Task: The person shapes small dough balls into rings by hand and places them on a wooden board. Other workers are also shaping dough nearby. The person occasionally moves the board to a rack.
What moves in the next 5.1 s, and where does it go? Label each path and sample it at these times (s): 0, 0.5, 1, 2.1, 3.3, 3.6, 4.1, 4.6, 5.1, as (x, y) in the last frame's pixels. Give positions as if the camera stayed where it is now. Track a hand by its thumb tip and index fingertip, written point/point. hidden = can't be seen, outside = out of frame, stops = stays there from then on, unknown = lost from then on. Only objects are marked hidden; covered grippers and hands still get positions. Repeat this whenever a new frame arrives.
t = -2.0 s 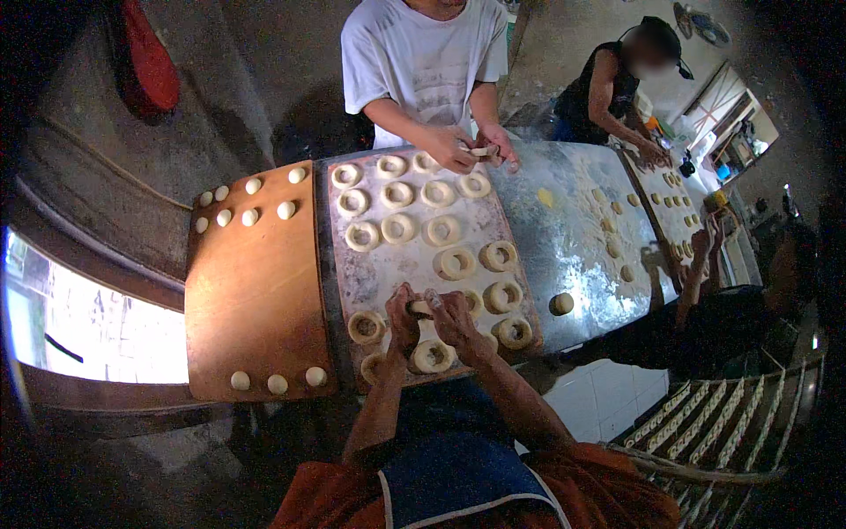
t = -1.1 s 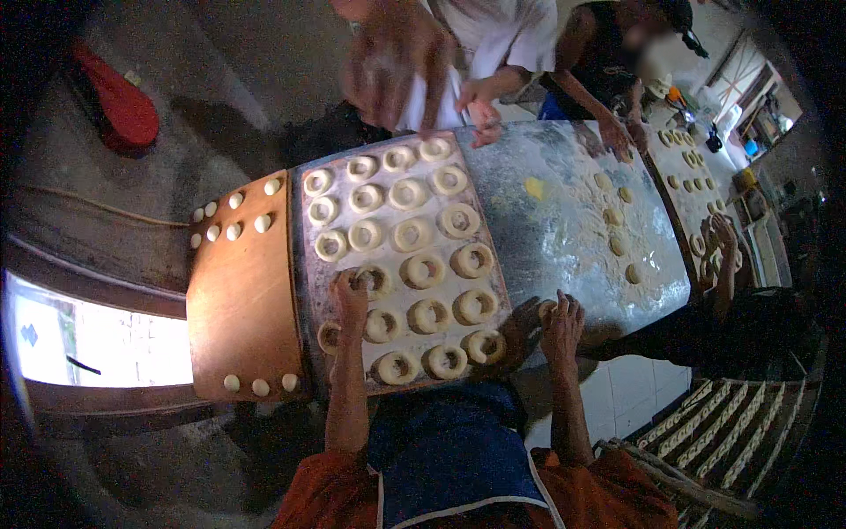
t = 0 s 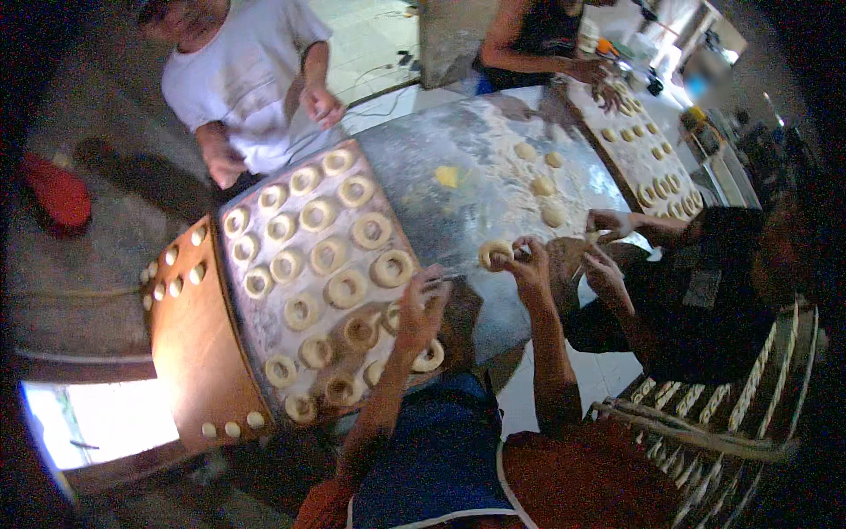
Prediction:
floured board of dough rings: (324, 278) (324, 278) (324, 278) (324, 278) (324, 278) (324, 278) (305, 297) (300, 302) (273, 330)
piece of dough: (303, 311) (303, 311) (303, 311) (303, 311) (303, 311) (303, 311) (303, 311) (286, 325) (268, 334)
piece of dough: (496, 254) (364, 320) (319, 339) (278, 380) (263, 334) (262, 336) (256, 337) (253, 345) (239, 365)
left hand: (439, 290)/(431, 274) (369, 319)/(370, 307) (301, 338)/(303, 323) (274, 372)/(277, 367) (255, 332)/(247, 326) (256, 332)/(250, 325) (266, 391)/(255, 382) (253, 406)/(244, 402) (269, 458)/(257, 455)
right hand: (499, 256)/(507, 247) (381, 322)/(378, 289) (334, 324)/(335, 312) (294, 376)/(293, 365) (287, 360)/(291, 327) (391, 371)/(393, 351) (418, 357)/(423, 345) (432, 318)/(430, 304) (356, 336)/(357, 319)

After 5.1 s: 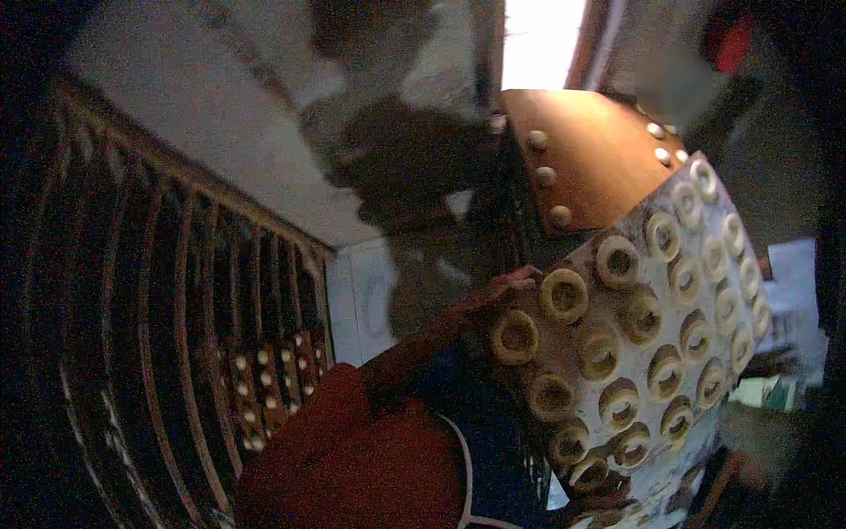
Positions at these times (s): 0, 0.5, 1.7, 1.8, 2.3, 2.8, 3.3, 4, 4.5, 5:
floured board of dough rings: (648, 331) (509, 249) outside outside outside (187, 515) stops
wooden board of dough balls: (275, 384) (275, 384) (275, 384) (275, 384) (275, 384) (275, 384) (308, 503) outside outside (682, 520)
piece of dough: (642, 317) (488, 279) hidden hidden hidden hidden hidden hidden hidden hidden
piece of dough: (616, 261) (421, 236) hidden hidden hidden hidden hidden hidden hidden hidden
left hand: (517, 262)/(516, 240) (378, 375)/(359, 357) outside outside outside outside outside (399, 489)/(416, 477) (545, 411)/(550, 399) (687, 356)/(684, 347)
right hand: (616, 410)/(617, 400) (611, 327)/(605, 314) (214, 506)/(192, 473) (199, 506)/(179, 474) (201, 520)/(185, 492) (306, 519)/(305, 501) (313, 513)/(313, 499) outside/(544, 504) outside (562, 528)/(567, 525)

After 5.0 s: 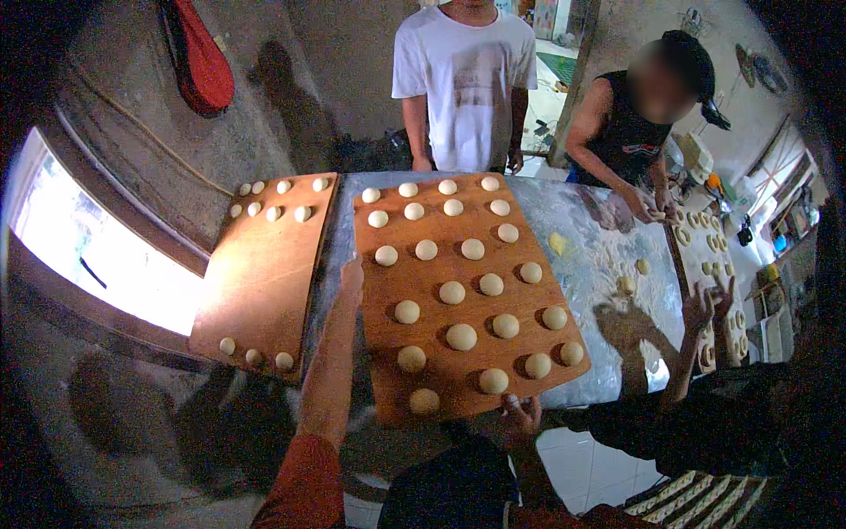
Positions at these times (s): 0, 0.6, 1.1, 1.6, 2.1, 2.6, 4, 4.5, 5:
wooden board of dough balls: (463, 291) (305, 510) (305, 510) (305, 510) (305, 510) (305, 510) hidden hidden hidden
wooden board of dough balls: outside outside outside outside (342, 511) (363, 391) (383, 293) stops
piece of dough: hidden hidden hidden hidden outside (302, 463) (369, 382) (488, 374) (571, 324)
piece of dough: hidden hidden hidden hidden outside (260, 426) (318, 374) (368, 376) (543, 302)
piece of dough: hidden hidden hidden hidden outside (331, 493) (389, 393) stops
piece of dough: hidden hidden hidden hidden outside (279, 395) (309, 333) stops
left hand: (352, 253)/(352, 251) (327, 513)/(333, 504) outside outside outside (330, 489)/(334, 480) (322, 380)/(318, 365) (368, 384)/(375, 368) (545, 321)/(550, 304)
right hand: (513, 398)/(518, 389) (403, 426)/(399, 407) outside outside (314, 477)/(319, 467) (440, 212)/(431, 226) (365, 392)/(373, 373) (473, 380)/(484, 368) (572, 323)/(587, 322)

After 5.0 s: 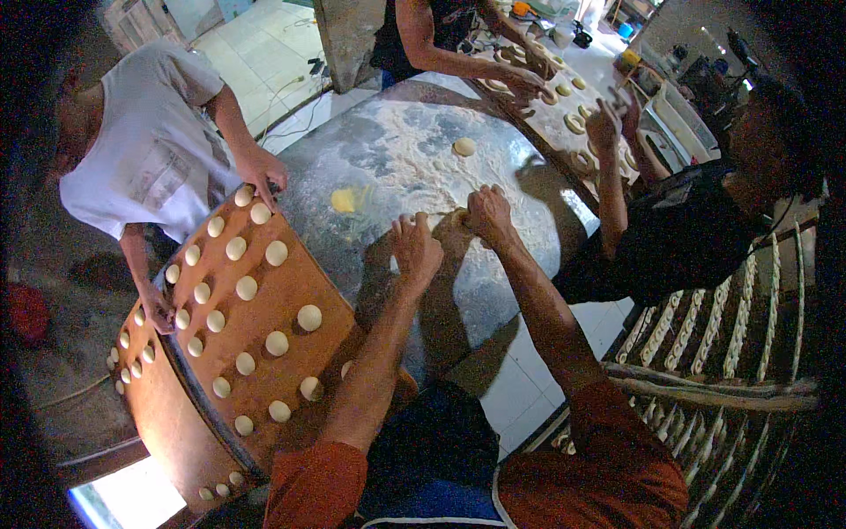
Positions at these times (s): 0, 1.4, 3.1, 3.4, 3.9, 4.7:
piece of dough: (461, 218) (260, 429) (280, 472) (277, 467) (286, 463) (271, 459)
piece of dough: (415, 221) (424, 237) stops
left hand: (431, 237)/(423, 217) (250, 423)/(258, 414) (285, 454)/(274, 441) (290, 444)/(287, 436) (277, 443)/(270, 436) (267, 446)/(257, 437)
right hand: (461, 217)/(476, 205) (266, 410)/(280, 395) (278, 475)/(282, 458) (279, 464)/(281, 455) (293, 458)/(292, 442) (361, 412)/(355, 390)

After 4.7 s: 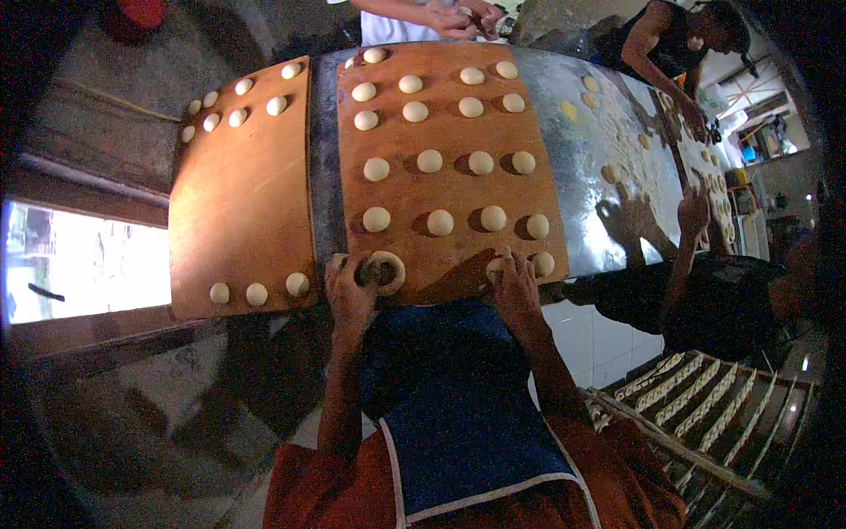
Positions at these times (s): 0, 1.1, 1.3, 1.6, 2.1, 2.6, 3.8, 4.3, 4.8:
piece of dough: (498, 270) (618, 208) (619, 207) (624, 204) (608, 209) (574, 230) (461, 251) (441, 256) (424, 253)
piece of dough: (377, 220) (606, 194) stops
left hand: (371, 260)/(361, 247) (605, 197)/(601, 177) (608, 199)/(607, 186) (624, 203)/(617, 199) (600, 202)/(589, 189) (565, 208)/(560, 196) (445, 236)/(449, 227) (427, 243)/(428, 241) (412, 235)/(414, 232)
right hand: (496, 274)/(507, 250) (623, 208)/(632, 204) (621, 207)/(631, 203) (625, 206)/(628, 205) (609, 215)/(616, 194) (585, 213)/(566, 216) (472, 247)/(469, 239) (453, 247)/(452, 243) (437, 249)/(438, 249)

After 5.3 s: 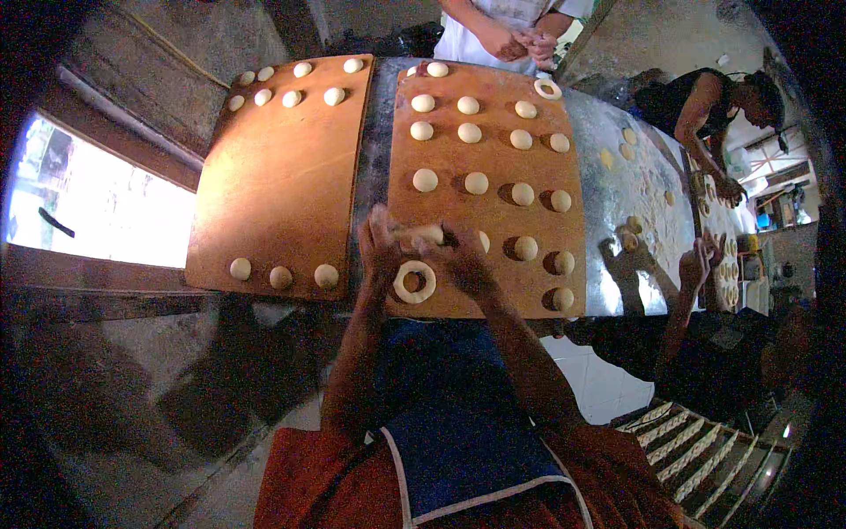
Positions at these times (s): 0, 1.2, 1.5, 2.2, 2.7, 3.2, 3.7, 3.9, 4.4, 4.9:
piece of dough: (634, 225) (633, 228) (644, 242) (624, 238) (557, 250) (520, 280) (482, 304) (472, 301) (464, 300) (475, 285)
left hand: (400, 219)/(395, 219) (578, 224)/(572, 214) (634, 242)/(630, 233) (608, 241)/(607, 218) (532, 241)/(535, 230) (509, 266)/(511, 247) (472, 277)/(477, 260) (465, 275)/(468, 258) (454, 275)/(456, 258) (462, 270)/(463, 254)
right hand: (429, 246)/(436, 239) (627, 233)/(636, 234) (629, 248)/(638, 240) (632, 229)/(611, 232) (584, 237)/(563, 245) (529, 281)/(528, 271) (485, 305)/(482, 293) (478, 293)/(469, 286) (475, 293)/(464, 294) (487, 292)/(482, 305)

